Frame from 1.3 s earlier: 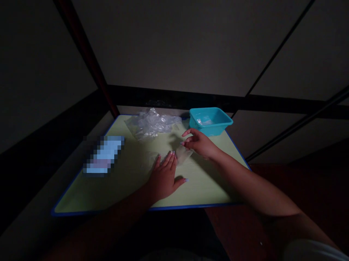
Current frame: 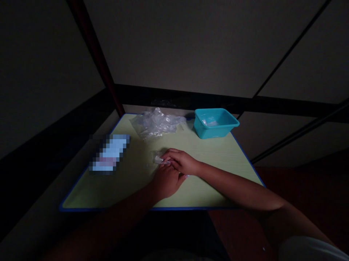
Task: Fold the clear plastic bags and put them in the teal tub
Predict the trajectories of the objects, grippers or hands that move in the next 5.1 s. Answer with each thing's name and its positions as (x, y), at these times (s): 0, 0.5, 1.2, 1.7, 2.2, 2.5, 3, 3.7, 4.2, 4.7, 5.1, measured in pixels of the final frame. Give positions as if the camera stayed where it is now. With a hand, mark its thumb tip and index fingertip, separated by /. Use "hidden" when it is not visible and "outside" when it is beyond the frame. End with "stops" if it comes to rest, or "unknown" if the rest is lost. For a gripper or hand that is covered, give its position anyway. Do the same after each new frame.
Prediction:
left hand: (186, 175)/(180, 173) (186, 177)/(183, 172) (184, 176)/(180, 163) (168, 164)/(166, 161) (160, 152)/(159, 160) (161, 151)/(161, 158) (149, 143)/(157, 142) (149, 152)/(155, 151) (153, 156)/(149, 143) (151, 154)/(152, 147) (155, 157)/(156, 145)
right hand: (168, 162)/(162, 163) (177, 169)/(171, 166) (182, 170)/(172, 159) (181, 172)/(172, 161) (177, 186)/(168, 169) (169, 191)/(169, 166) (168, 187)/(169, 161) (167, 188)/(166, 166) (166, 189)/(162, 169) stops

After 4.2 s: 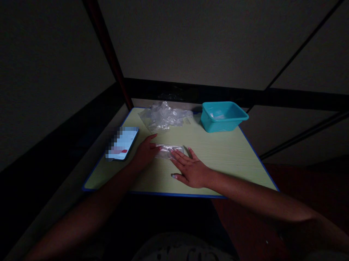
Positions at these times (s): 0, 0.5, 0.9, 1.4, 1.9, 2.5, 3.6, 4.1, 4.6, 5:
left hand: (161, 147)/(157, 135) (159, 145)/(160, 139) (163, 148)/(164, 137) (166, 165)/(168, 153) (158, 161)/(163, 152) (158, 166)/(163, 153) (166, 160)/(161, 146) (175, 164)/(174, 149) (165, 161)/(162, 148) (164, 161)/(160, 148)
right hand: (173, 177)/(170, 159) (173, 178)/(169, 159) (173, 178)/(168, 159) (174, 178)/(166, 163) (175, 178)/(167, 161) (174, 179)/(167, 163) (173, 179)/(167, 161) (173, 178)/(167, 162) (172, 173)/(166, 155) (162, 174)/(166, 147)

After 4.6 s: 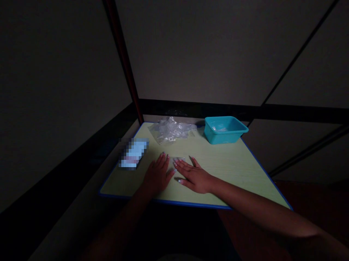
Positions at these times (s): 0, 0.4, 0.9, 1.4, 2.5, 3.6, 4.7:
clear plastic bag: (173, 162) (172, 165) (172, 164) hidden (184, 160) (181, 162) (181, 162)
left hand: (172, 171)/(169, 158) (171, 171)/(167, 158) (172, 171)/(168, 158) (195, 158)/(190, 146) (184, 166)/(183, 151) (181, 169)/(179, 152) (178, 165)/(172, 150)
right hand: (178, 181)/(173, 165) (169, 182)/(172, 157) (176, 181)/(176, 159) (181, 178)/(177, 163) (185, 184)/(180, 165) (190, 184)/(181, 165) (193, 170)/(188, 164)

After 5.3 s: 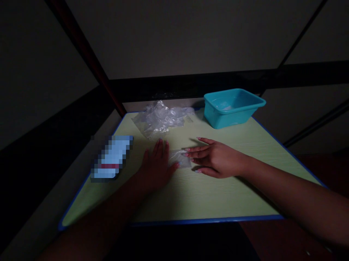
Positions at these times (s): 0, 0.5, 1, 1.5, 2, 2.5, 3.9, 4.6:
clear plastic bag: (179, 159) (182, 156) (185, 144) (185, 150) (186, 150) (183, 152) stops
left hand: (176, 163)/(167, 145) (182, 163)/(183, 146) (174, 144)/(174, 150) (166, 137)/(164, 133) (178, 157)/(181, 142) (175, 151)/(179, 142) (174, 151)/(180, 142) (169, 150)/(175, 146)
right hand: (197, 171)/(189, 165) (198, 161)/(192, 162) (202, 139)/(199, 139) (199, 147)/(196, 146) (194, 152)/(191, 138) (190, 165)/(184, 145) (192, 163)/(180, 152) (192, 171)/(180, 158)

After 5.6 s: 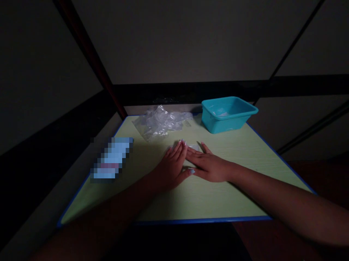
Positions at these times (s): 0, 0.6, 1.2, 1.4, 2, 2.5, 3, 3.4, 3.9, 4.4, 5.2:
clear plastic bag: (189, 150) (190, 153) (190, 154) (190, 154) (192, 155) (191, 158) (190, 158) (189, 156) (190, 156) (187, 154) (188, 154)
left hand: (195, 171)/(189, 146) (191, 166)/(187, 148) (194, 165)/(188, 148) (192, 162)/(183, 146) (193, 165)/(185, 147) (192, 164)/(186, 148) (193, 167)/(188, 148) (190, 165)/(191, 150) (188, 163)/(189, 149) (193, 171)/(190, 164) (182, 161)/(176, 168)
right hand: (188, 171)/(178, 153) (194, 149)/(198, 145) (193, 151)/(192, 148) (193, 153)/(195, 153) (199, 148)/(192, 145) (203, 158)/(186, 159) (203, 161)/(190, 165) (202, 156)/(188, 158) (200, 158)/(190, 158) (198, 161)/(191, 162) (191, 156)/(195, 157)

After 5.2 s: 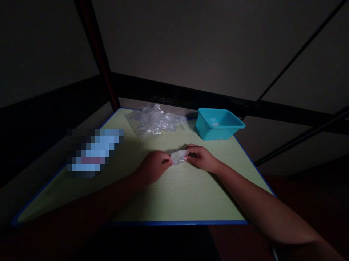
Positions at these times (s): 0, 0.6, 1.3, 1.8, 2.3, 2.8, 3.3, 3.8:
clear plastic bag: (179, 157) (173, 154) (173, 156) stops
left hand: (173, 163)/(165, 169) (167, 158)/(169, 141) (162, 151)/(167, 143) (163, 157)/(162, 152) (164, 164)/(164, 156) (173, 175)/(172, 155) (167, 162)/(158, 144) (175, 185)/(172, 159)
right hand: (182, 159)/(186, 161) (180, 156)/(177, 144) (179, 153)/(174, 152) (177, 161)/(171, 151) (178, 162)/(169, 151) (178, 162)/(168, 151) (178, 163)/(169, 150) (177, 176)/(170, 153)

